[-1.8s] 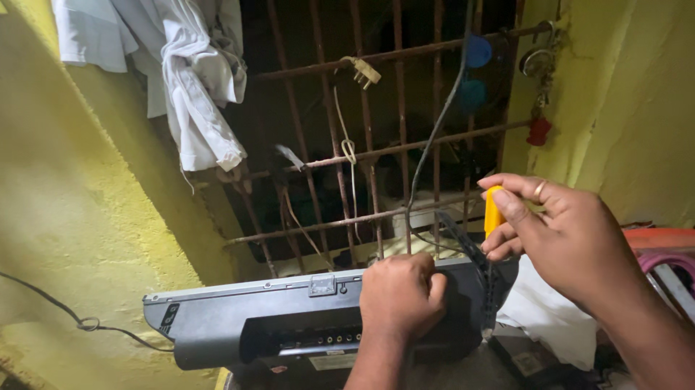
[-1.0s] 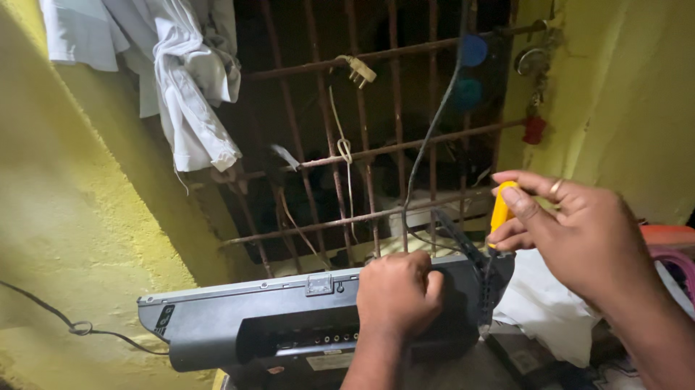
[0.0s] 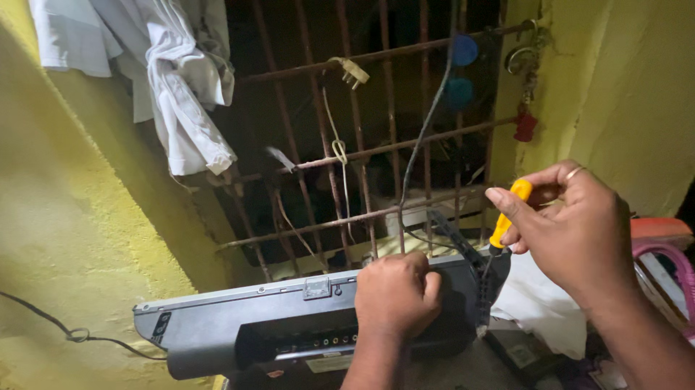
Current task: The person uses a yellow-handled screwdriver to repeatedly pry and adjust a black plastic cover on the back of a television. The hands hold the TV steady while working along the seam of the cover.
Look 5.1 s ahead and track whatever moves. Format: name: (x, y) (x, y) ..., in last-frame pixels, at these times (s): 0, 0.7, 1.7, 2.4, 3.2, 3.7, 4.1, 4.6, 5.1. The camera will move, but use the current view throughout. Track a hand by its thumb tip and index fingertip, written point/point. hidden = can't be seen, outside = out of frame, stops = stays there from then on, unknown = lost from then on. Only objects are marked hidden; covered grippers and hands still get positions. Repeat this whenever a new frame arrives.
yellow-handled screwdriver: (507, 220) (497, 219) (506, 220) (497, 218) (497, 217) (504, 214) (492, 215) (492, 216) (502, 215)
black flat-screen television: (319, 322) (320, 323) (339, 318) (342, 319) (347, 316) stops
right hand: (499, 195)/(522, 189) (498, 194)/(504, 186) (496, 206)/(503, 178) (481, 201)/(484, 174) (494, 198)/(495, 179) (493, 190)/(498, 166) (501, 192)/(488, 179) (486, 191)/(481, 177) (494, 191)/(503, 176)

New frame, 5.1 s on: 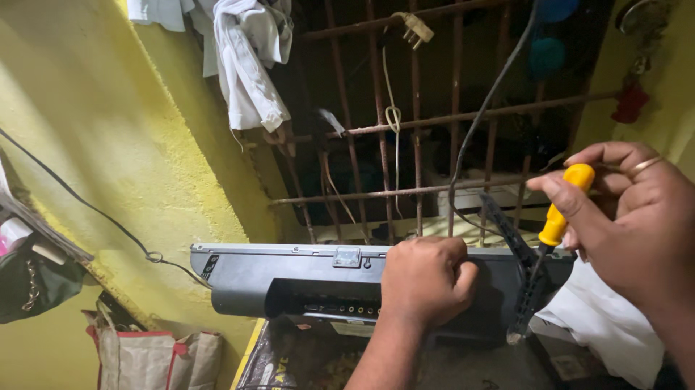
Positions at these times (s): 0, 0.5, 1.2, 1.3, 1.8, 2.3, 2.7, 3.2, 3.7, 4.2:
yellow-handled screwdriver: (560, 213) (548, 214) (544, 214) (550, 213) (548, 214) (557, 220) (549, 214) (560, 218) (551, 215) (549, 210)
right hand: (554, 183)/(572, 166) (551, 191)/(545, 171) (556, 184)/(542, 166) (551, 187)/(553, 173) (565, 187)/(550, 169) (543, 193)/(562, 162) (560, 181)/(548, 163) (550, 189)/(557, 178) (554, 193)/(558, 171) (561, 179)/(541, 160)

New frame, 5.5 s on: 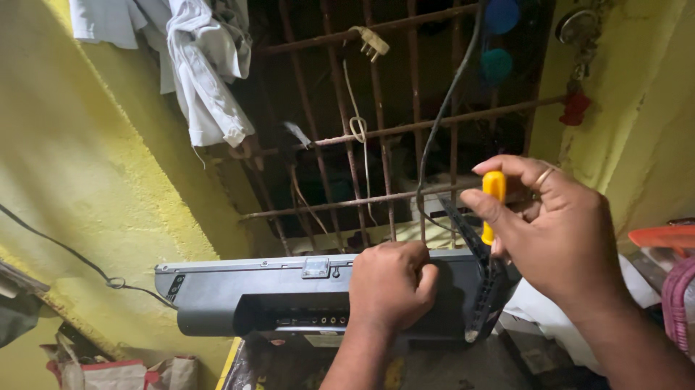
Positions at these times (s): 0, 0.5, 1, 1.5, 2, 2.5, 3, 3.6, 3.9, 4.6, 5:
yellow-handled screwdriver: (492, 212) (506, 214) (498, 210) (503, 210) (502, 214) (503, 210) (504, 220) (504, 220) (500, 216) stops
right hand: (475, 203)/(484, 177) (493, 192)/(511, 168) (508, 183)/(496, 165) (510, 179)/(495, 167) (484, 194)/(497, 166) (500, 193)/(503, 168) (507, 187)/(489, 180) (485, 206)/(489, 179) (504, 187)/(486, 170) (502, 183)/(489, 169) (486, 209)/(494, 195)

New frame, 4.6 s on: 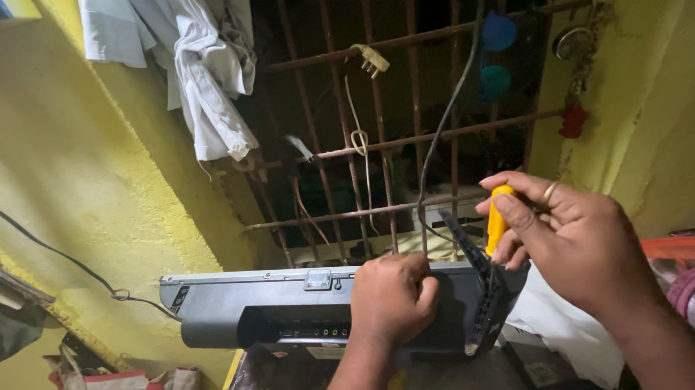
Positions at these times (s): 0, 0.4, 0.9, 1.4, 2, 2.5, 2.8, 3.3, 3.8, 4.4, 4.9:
yellow-handled screwdriver: (497, 225) (496, 228) (509, 233) (504, 235) (510, 225) (516, 226) (503, 224) (501, 221) (515, 226) (508, 229) (511, 239)
black flat-screen television: (330, 312) (329, 312) (333, 313) (332, 315) (334, 310) (337, 311) (339, 310) (337, 311) (338, 311) (341, 311) (346, 313)
left hand: (429, 278)/(419, 284) (428, 280)/(419, 284) (433, 278)/(423, 283) (437, 281)/(426, 285) (510, 231)/(491, 193) (539, 216)/(520, 192) (516, 212)/(500, 194) (501, 214)/(503, 174) (534, 210)/(532, 181) (530, 212)/(527, 180) (541, 222)/(537, 190)
right hand: (498, 198)/(485, 184) (483, 223)/(491, 209) (495, 256)/(486, 252) (491, 261)/(487, 254) (497, 252)/(493, 249) (498, 253)/(492, 251) (526, 257)/(502, 241) (521, 271)/(514, 257) (523, 266)/(513, 253) (521, 271)/(510, 255) (525, 278)/(517, 260)

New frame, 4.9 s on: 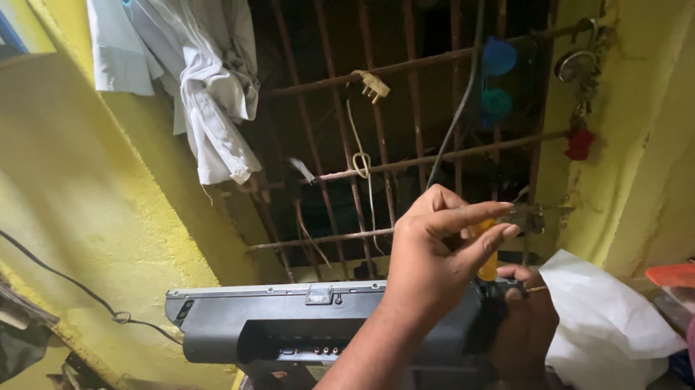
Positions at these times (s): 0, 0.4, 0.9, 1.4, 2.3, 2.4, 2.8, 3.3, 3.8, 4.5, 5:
left hand: (514, 235)/(510, 204) (513, 231)/(523, 207) (524, 239)/(524, 212) (518, 240)/(514, 212) (511, 236)/(514, 207) (502, 225)/(511, 198) (509, 230)/(503, 214) (509, 229)/(502, 207) (497, 228)/(496, 211) (506, 230)/(500, 211) (493, 227)/(489, 201)
right hand: (513, 292)/(505, 274) (511, 290)/(502, 273) (510, 293)/(508, 272) (512, 289)/(506, 270) (508, 290)/(502, 269) (505, 290)/(499, 272) (505, 285)/(498, 269) (504, 283)/(495, 267) (504, 276)/(496, 268) stops

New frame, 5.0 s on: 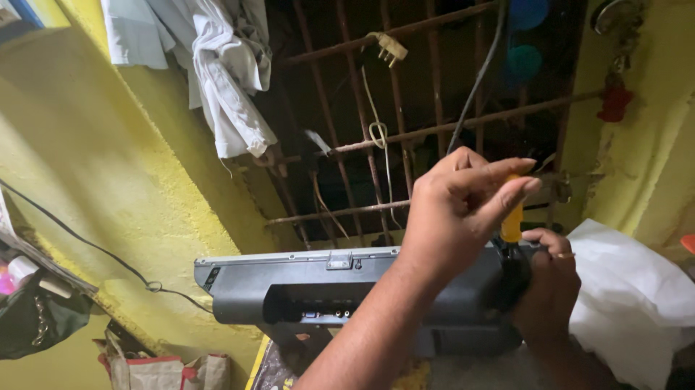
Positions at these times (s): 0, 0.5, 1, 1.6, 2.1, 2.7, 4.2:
yellow-handled screwdriver: (511, 213) (519, 211) (519, 210) (518, 210) (510, 203) (519, 202) (523, 206)
left hand: (531, 190)/(527, 164) (545, 190)/(541, 160) (535, 185)/(547, 164) (543, 185)/(540, 168) (520, 178)/(520, 160) (539, 179)/(529, 145) (530, 189)/(539, 162)
right hand: (542, 251)/(527, 237) (536, 260)/(539, 233) (550, 252)/(537, 237) (553, 250)/(546, 242) (545, 243)/(538, 248) (532, 254)/(535, 253) (549, 242)/(541, 243)

